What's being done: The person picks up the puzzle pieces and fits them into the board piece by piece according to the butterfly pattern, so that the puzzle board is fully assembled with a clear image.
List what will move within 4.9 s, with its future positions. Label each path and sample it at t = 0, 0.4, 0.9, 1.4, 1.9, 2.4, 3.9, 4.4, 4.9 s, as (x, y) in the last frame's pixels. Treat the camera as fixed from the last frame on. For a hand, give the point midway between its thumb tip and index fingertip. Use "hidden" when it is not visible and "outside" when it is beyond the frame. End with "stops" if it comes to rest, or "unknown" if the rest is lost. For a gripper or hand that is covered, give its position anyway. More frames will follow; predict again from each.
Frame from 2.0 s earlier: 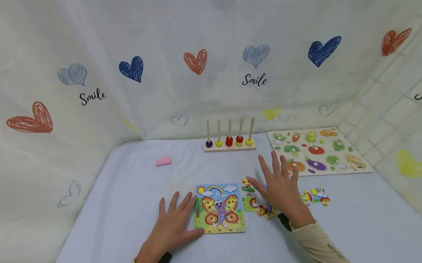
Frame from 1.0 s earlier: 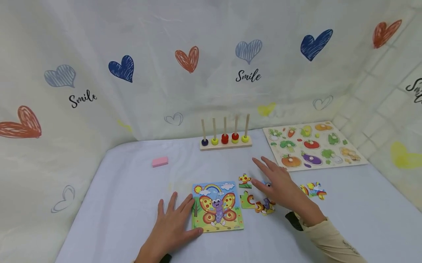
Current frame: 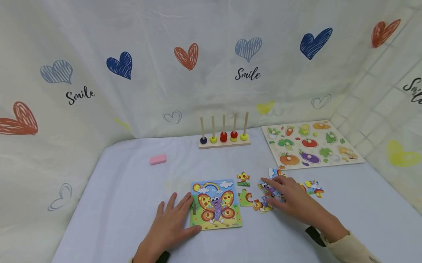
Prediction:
right hand: (269, 191) (268, 202) (268, 207) (268, 207) (271, 194) (274, 185) (313, 186) (316, 187) (316, 188)

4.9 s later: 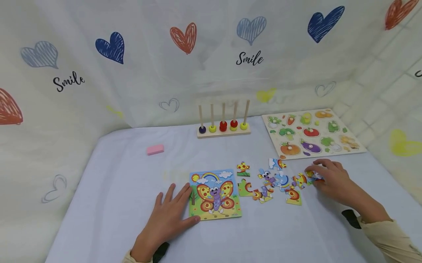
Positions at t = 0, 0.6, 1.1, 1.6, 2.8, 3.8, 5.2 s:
sun puzzle piece: (313, 175) (314, 175) (314, 175) (311, 173) (247, 172) (209, 177) (196, 178)
right hand: (316, 180) (315, 179) (319, 176) (318, 173) (254, 171) (216, 177) (205, 177)

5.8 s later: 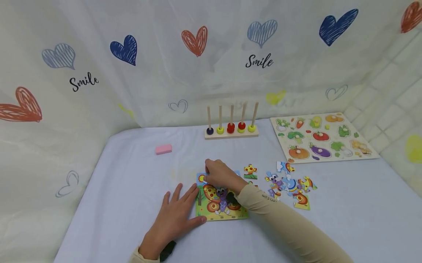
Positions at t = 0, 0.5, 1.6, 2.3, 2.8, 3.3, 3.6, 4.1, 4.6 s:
right hand: (210, 177) (215, 175) (246, 172) (270, 170) (289, 164) (293, 175) (292, 183) (290, 186) (288, 184)

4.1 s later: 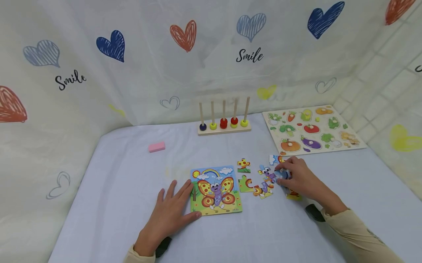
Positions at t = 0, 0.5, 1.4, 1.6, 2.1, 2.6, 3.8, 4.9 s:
rainbow puzzle piece: (282, 174) (281, 173) (276, 170) (275, 169) (267, 168) (245, 172) (212, 175) (209, 174)
right hand: (282, 179) (281, 177) (280, 171) (283, 170) (276, 167) (255, 169) (221, 170) (218, 171)

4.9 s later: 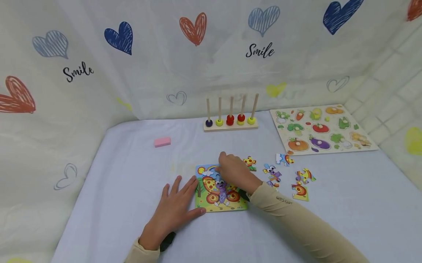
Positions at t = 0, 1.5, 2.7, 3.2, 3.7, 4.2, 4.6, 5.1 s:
right hand: (224, 169) (261, 166) (292, 159) (295, 160) (294, 160) (290, 159) (287, 160) (286, 159)

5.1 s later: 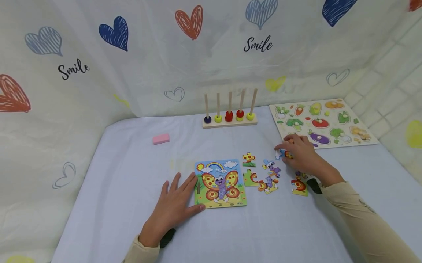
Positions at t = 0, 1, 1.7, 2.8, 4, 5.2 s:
cloud and wing-tip puzzle piece: (282, 153) (283, 154) (260, 159) (230, 165) stops
right hand: (285, 155) (286, 154) (264, 155) (235, 164) (234, 163) (234, 158)

